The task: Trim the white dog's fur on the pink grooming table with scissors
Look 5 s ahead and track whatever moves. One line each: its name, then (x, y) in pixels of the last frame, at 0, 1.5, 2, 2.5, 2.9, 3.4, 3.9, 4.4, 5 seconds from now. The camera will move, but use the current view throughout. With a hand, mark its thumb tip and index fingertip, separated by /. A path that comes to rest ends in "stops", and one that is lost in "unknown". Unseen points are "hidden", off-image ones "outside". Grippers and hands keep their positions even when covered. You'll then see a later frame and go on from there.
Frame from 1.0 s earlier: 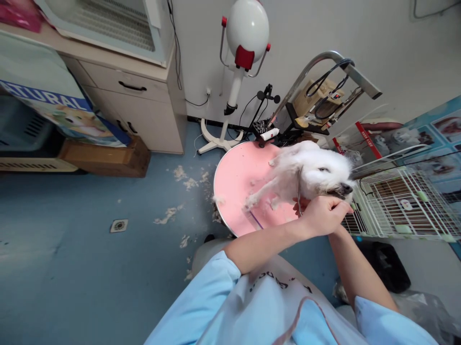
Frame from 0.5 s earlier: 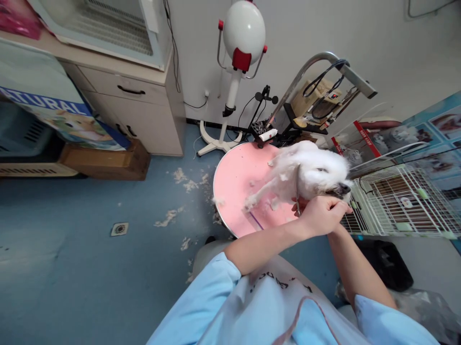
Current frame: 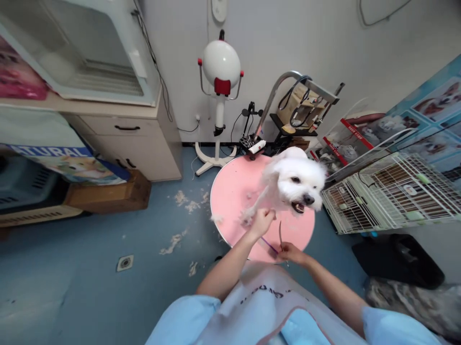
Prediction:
curved steel grooming scissors: (280, 240) hidden hidden (272, 197) (270, 203) (274, 204) (279, 207) (279, 209) (283, 209)
small fluffy white dog: (290, 182) (302, 187) (302, 185) (299, 183) (299, 183) (297, 181) stops
left hand: (277, 211)/(276, 220) (308, 191)/(301, 200) (306, 194)/(299, 203) (297, 196)/(287, 205) (296, 197)/(286, 207) (295, 199)/(285, 210) (294, 203)/(285, 215) (293, 205)/(286, 217) (293, 208)/(285, 221)

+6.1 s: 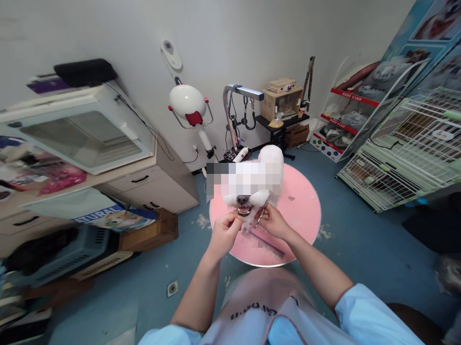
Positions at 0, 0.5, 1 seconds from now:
curved steel grooming scissors: (261, 214) (275, 238) (267, 254)
small fluffy white dog: (256, 182) (250, 182) (247, 189)
left hand: (242, 217)/(240, 230) (256, 207)/(257, 221) (262, 215)/(266, 222)
right hand: (254, 220)/(258, 211) (263, 239)/(270, 249) (262, 253)/(253, 236)

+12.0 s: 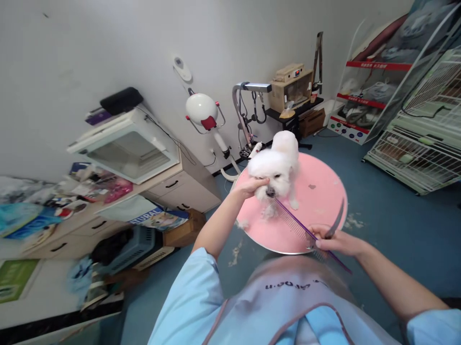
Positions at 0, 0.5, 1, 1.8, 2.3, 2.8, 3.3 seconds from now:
curved steel grooming scissors: (334, 225) (322, 199) (324, 202) (331, 213) (309, 222) (310, 201) (302, 198)
purple metal comb: (310, 235) (314, 192) (315, 194) (320, 202) (293, 226) stops
left hand: (273, 179)/(272, 174) (279, 180)/(276, 175) (279, 185)/(278, 179) (281, 183)/(282, 178) (273, 179)/(274, 175) (268, 180)/(269, 175) (269, 180)/(270, 177)
right hand: (313, 243)/(307, 243) (293, 195)/(294, 199) (295, 200)/(297, 201) (297, 208)/(301, 208) (312, 236)/(308, 233) (340, 197)/(312, 212) (327, 197)/(307, 210)

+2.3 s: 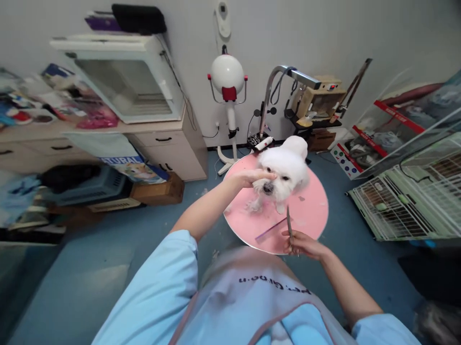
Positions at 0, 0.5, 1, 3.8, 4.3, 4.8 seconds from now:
curved steel grooming scissors: (290, 230) (306, 212) (299, 206) (287, 223) (285, 228) (282, 237)
left hand: (278, 178)/(279, 174) (272, 177)/(274, 173) (274, 177)/(276, 175) (292, 186)/(291, 183) unknown
right hand: (289, 244)/(284, 239) (337, 219)/(303, 223) (325, 214)/(297, 219) (291, 244)/(287, 237) (292, 249)/(284, 240) (271, 237)/(276, 248)

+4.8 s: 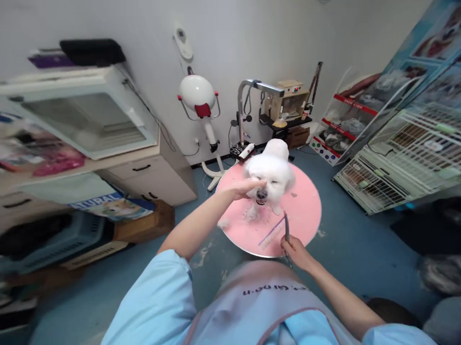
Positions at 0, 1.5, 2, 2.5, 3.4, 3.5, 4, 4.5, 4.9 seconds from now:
curved steel grooming scissors: (287, 238) (263, 221) (259, 217) (257, 217) (287, 233) (293, 238) (275, 253) (285, 273) (257, 248)
purple metal comb: (272, 232) (272, 232) (272, 232) (272, 232) (291, 233) (294, 230) (280, 217) (300, 221) (266, 215)
right hand: (277, 241)/(284, 250) (250, 228)/(255, 220) (245, 228)/(252, 219) (250, 224)/(252, 218) (288, 242)/(290, 243) (292, 240)/(290, 244) (286, 234)/(282, 222) (282, 235)/(280, 231) (265, 231)/(260, 224)

